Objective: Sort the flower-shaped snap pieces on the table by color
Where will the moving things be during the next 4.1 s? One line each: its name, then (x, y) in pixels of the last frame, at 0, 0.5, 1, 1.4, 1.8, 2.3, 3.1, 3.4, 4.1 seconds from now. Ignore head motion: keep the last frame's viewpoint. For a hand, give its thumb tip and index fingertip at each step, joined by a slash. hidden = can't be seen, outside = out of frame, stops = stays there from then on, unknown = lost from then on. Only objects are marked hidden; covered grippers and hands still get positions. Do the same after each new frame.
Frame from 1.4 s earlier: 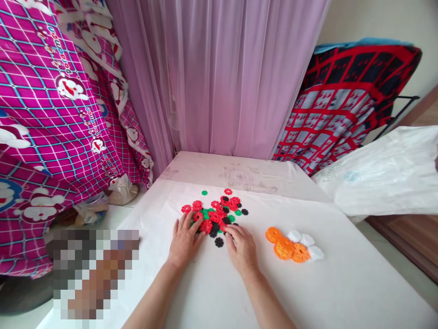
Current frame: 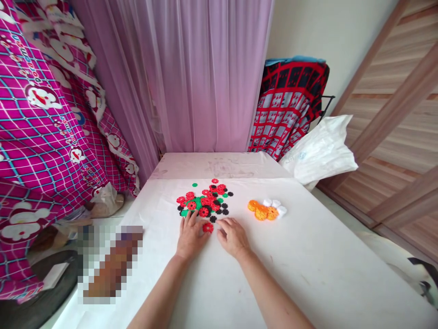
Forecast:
red flower snap piece: (207, 228) (208, 227) (210, 231) (221, 221) (216, 226) (213, 217) stops
red flower snap piece: (204, 212) (204, 212) (204, 212) (204, 212) (204, 212) (204, 212) (196, 214) (196, 215) (226, 216)
left hand: (207, 232)/(207, 223) (189, 223)/(194, 214) (191, 223)/(196, 215) (192, 221)/(198, 216) (199, 224)/(204, 217) (194, 220)/(197, 216) (175, 210)/(177, 208) stops
right hand: (220, 230)/(215, 222) (208, 232)/(209, 227) (211, 236)/(212, 230) (222, 224)/(222, 220) (217, 228)/(217, 223) (217, 220)/(214, 215) (195, 218)/(196, 211) (195, 219)/(196, 211) (224, 221)/(224, 215)

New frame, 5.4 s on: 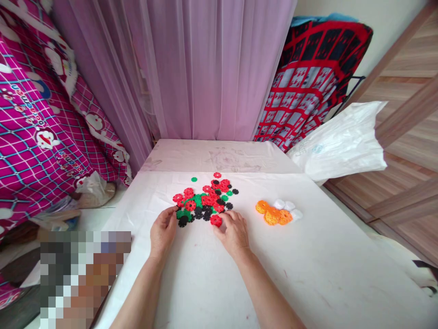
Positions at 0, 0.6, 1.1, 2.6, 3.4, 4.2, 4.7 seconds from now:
red flower snap piece: (219, 207) (219, 207) (219, 207) (219, 202) (223, 205) (217, 221) (216, 221)
right hand: (215, 224)/(218, 217) (215, 225)/(219, 219) (220, 208)/(221, 200) (217, 204)/(221, 196) (219, 207)/(222, 202) (216, 225)/(216, 217) (214, 225)/(215, 216)

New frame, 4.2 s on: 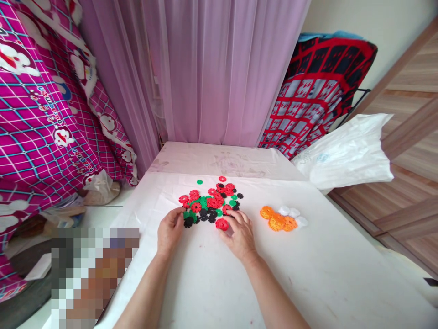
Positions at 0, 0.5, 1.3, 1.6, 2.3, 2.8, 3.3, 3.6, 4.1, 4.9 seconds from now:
red flower snap piece: (227, 209) (227, 209) (227, 209) (228, 210) (223, 221) (221, 223) (222, 223) (225, 221) (221, 224) (221, 224)
right hand: (220, 228)/(221, 220) (219, 227)/(219, 219) (226, 216)/(226, 211) (226, 212)/(229, 206) (224, 227)/(224, 218) (223, 227)/(222, 219) (222, 227)/(222, 219) (225, 226)/(224, 217) (223, 229)/(222, 219) (222, 229)/(222, 219)

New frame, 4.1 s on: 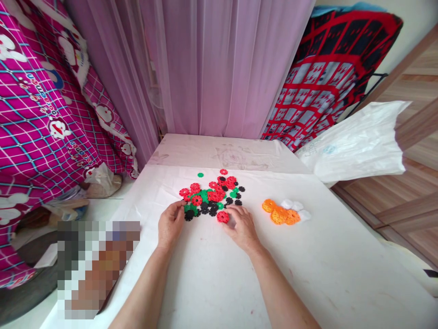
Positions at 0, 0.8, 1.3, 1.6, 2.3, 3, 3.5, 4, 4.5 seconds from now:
red flower snap piece: (216, 196) (216, 196) (216, 196) (219, 199) (222, 196) (222, 216) stops
right hand: (224, 222)/(223, 212) (223, 222)/(223, 212) (215, 202)/(214, 191) (214, 203)/(215, 195) (221, 203)/(221, 195) (220, 220)/(223, 213) (221, 221)/(223, 213) (220, 222)/(223, 212) (218, 203)/(223, 197)

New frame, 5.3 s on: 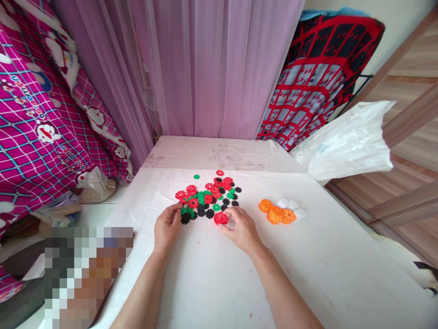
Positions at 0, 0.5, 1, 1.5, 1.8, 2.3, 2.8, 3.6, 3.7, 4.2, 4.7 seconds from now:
red flower snap piece: (209, 199) (209, 199) (209, 199) (209, 199) (209, 199) (209, 199) (209, 199) (209, 198) (210, 198) (225, 207) (221, 218)
right hand: (224, 224)/(223, 216) (223, 224)/(221, 217) (221, 223)/(221, 217) (219, 225)/(217, 214) (220, 223)/(218, 214) (219, 223)/(218, 214) (220, 213)/(218, 209) (209, 203)/(210, 197) (209, 203)/(211, 198) (223, 211)/(225, 204) (222, 223)/(223, 215)

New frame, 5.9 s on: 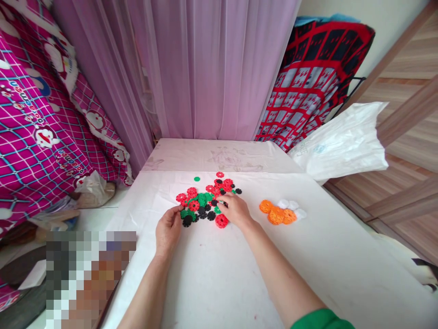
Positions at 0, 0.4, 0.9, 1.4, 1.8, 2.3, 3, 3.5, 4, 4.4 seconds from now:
red flower snap piece: (217, 196) (217, 196) (217, 196) (214, 200) (213, 199) (230, 210) (224, 218) stops
right hand: (219, 204)/(216, 202) (224, 202)/(221, 205) (220, 202)/(217, 203) (214, 207)/(214, 200) (215, 207)/(213, 198) (229, 216)/(226, 206) (224, 224)/(222, 217) (222, 225)/(220, 214) (224, 202)/(221, 198) (217, 198)/(219, 193)

